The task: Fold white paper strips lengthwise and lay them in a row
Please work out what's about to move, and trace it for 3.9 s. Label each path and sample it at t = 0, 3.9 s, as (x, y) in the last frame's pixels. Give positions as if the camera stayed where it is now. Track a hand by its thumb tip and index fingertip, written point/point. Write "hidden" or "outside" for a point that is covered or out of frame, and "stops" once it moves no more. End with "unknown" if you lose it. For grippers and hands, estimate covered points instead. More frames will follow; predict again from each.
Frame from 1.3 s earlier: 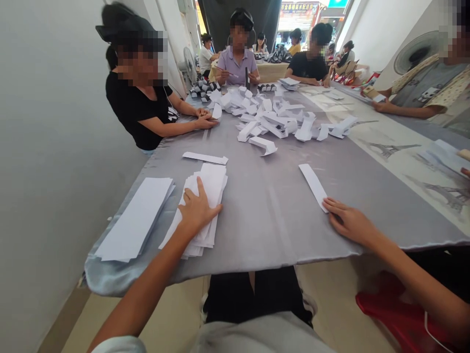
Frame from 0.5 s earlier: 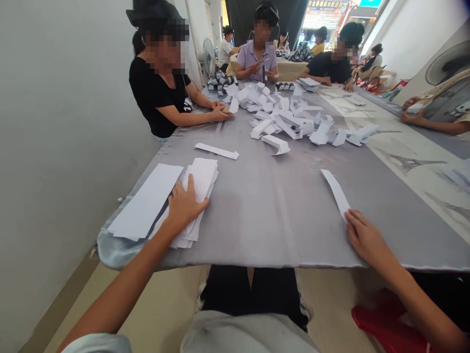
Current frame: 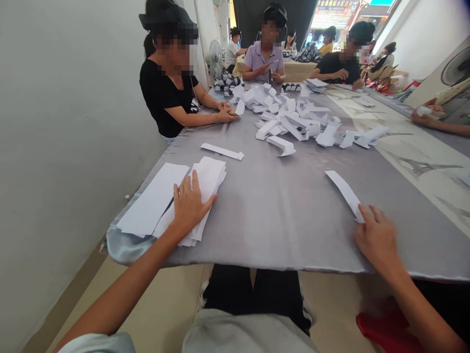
left hand: (214, 194)/(195, 171) (234, 104)/(235, 113)
right hand: (361, 222)/(358, 207) (275, 119)/(269, 125)

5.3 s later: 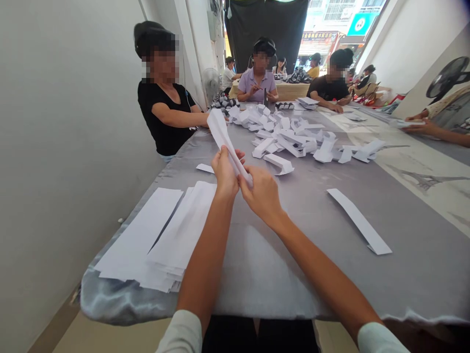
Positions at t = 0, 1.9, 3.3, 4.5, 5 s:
white paper strip: (228, 146) (250, 167) (273, 187) (261, 200) (263, 200)
right hand: (242, 176)/(240, 175) (244, 171)/(248, 161) (272, 155)/(272, 152) (266, 156)/(271, 167) (263, 159)/(269, 171)

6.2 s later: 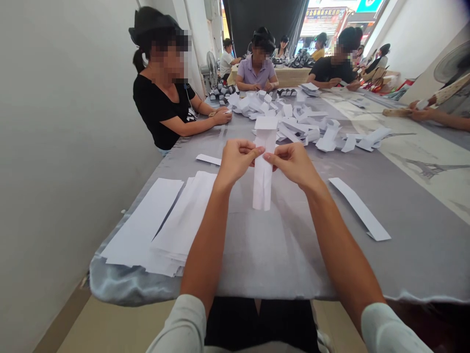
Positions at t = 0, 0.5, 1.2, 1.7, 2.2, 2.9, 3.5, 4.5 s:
white paper strip: (264, 164) (267, 146) (275, 118) (277, 143) (276, 147) (274, 151) (305, 166) (331, 208)
left hand: (269, 148)/(259, 154) (271, 155)/(260, 159) (268, 161)/(256, 160) (250, 171)/(246, 167) (254, 177)/(251, 172) (245, 171)/(247, 166) (251, 160)/(252, 144) (288, 171)/(283, 162)
right hand: (261, 153)/(272, 166) (263, 151)/(274, 164) (257, 163)/(270, 169) (297, 139)/(298, 119) (305, 133)/(288, 125) (298, 135)/(298, 134) (340, 163)/(351, 168) (343, 237)/(331, 227)

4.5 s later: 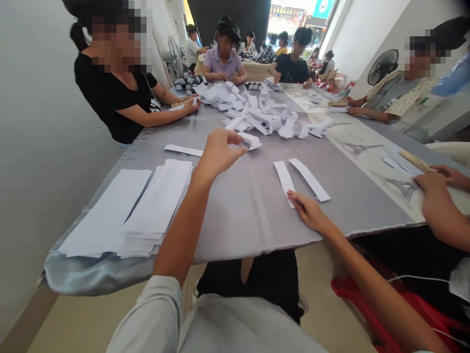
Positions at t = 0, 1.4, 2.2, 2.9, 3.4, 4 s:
white paper strip: hidden (170, 197) (194, 189) (233, 218) (233, 224) (233, 228)
left hand: (245, 150)/(242, 144) (167, 201)/(172, 186) (187, 202)/(180, 186) (221, 215)/(218, 204) (224, 218)/(227, 210) (227, 219)/(223, 212)
right hand: (295, 204)/(286, 198) (296, 206)/(288, 198) (303, 207)/(296, 206) (239, 212)/(235, 207) (241, 215)/(243, 196) (240, 218)/(231, 206)

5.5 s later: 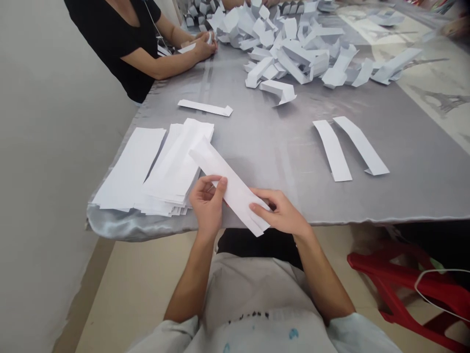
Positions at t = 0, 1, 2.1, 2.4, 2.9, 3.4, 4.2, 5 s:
white paper strip: (231, 186) (230, 177) (247, 178) (261, 198) (256, 222) (256, 228) (254, 235) (277, 197)
left hand: (225, 178)/(221, 182) (238, 183)/(236, 178) (253, 195)/(249, 177) (263, 214)/(255, 177) (254, 241)/(265, 204) (255, 244)/(265, 224) (262, 210)/(253, 216) (262, 216)/(250, 224)
right hand: (251, 205)/(238, 192) (257, 197)/(248, 185) (253, 199)/(259, 184) (254, 199)/(254, 199) (274, 179)/(273, 192) (285, 176)/(282, 188) (265, 189)/(268, 199) (280, 178)/(282, 188)

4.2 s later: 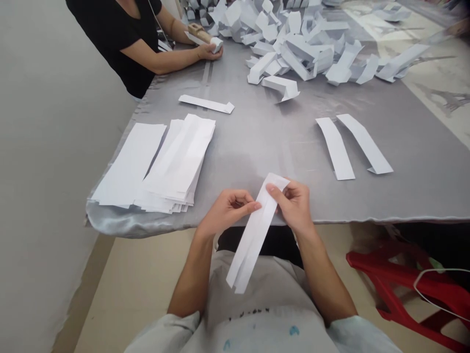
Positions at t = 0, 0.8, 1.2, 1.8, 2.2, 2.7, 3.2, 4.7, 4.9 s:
white paper strip: (256, 232) (279, 194) (277, 190) (260, 219) (231, 246) (233, 249) (236, 254) (254, 149) (246, 122)
left hand: (264, 207)/(255, 214) (264, 214)/(251, 221) (261, 208)/(257, 212) (261, 215)/(258, 181) (248, 192)/(255, 191) (249, 194)/(249, 204) (249, 192)/(251, 199) (240, 187)/(239, 177) (236, 184)/(236, 173)
right hand: (268, 187)/(270, 197) (283, 176)/(284, 186) (275, 179)/(276, 184) (290, 181)/(287, 175) (255, 199)/(253, 194) (249, 198)/(253, 203) (249, 200)/(253, 208) (279, 119)/(284, 123) (280, 107)/(286, 103)

